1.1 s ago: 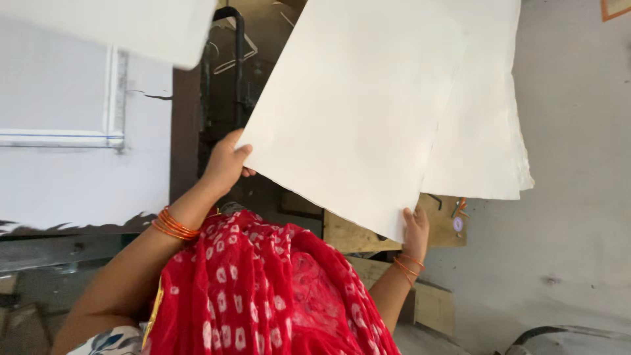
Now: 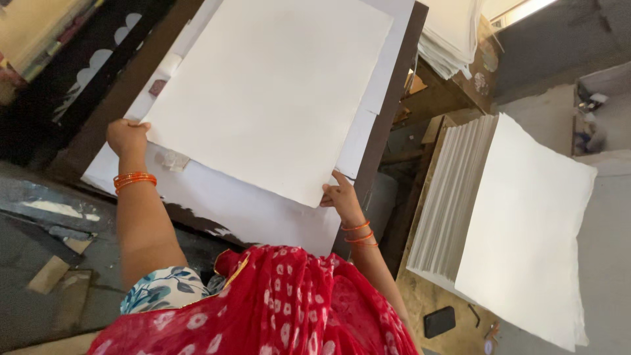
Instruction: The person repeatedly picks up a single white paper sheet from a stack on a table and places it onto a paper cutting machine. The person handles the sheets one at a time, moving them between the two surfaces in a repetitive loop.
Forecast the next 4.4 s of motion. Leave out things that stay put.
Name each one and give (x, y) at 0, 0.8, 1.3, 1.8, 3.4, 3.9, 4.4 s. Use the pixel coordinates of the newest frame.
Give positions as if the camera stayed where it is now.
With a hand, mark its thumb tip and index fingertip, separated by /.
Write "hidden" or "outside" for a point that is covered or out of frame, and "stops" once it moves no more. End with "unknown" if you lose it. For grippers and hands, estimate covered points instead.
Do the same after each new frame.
white paper sheet: (527, 227) (544, 256) (546, 278) (558, 264) (265, 89) hidden hidden
white paper sheet: hidden hidden hidden hidden (524, 233) (541, 227) (562, 275)
right hand: (325, 183)/(329, 169) (464, 260)/(475, 260) (468, 261)/(474, 261) (487, 257)/(492, 256) (349, 179)/(349, 167) (456, 249)/(478, 250) (478, 263)/(486, 268)

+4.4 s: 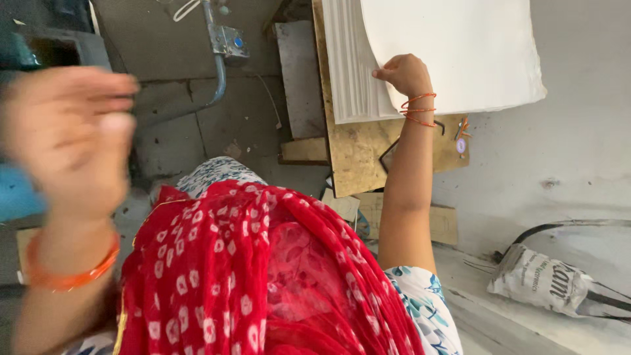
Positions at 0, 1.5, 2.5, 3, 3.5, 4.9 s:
white paper sheet: (454, 39) (254, 21) outside hidden hidden hidden
white paper sheet: hidden outside outside (452, 3) (449, 47) (327, 8)
left hand: (176, 129)/(170, 101) (102, 78)/(104, 53) outside unknown
right hand: (376, 74)/(387, 74) (355, 117)/(357, 100) (176, 17)/(172, 3) (362, 61)/(377, 52) (365, 65)/(372, 65) (389, 131)/(393, 121)

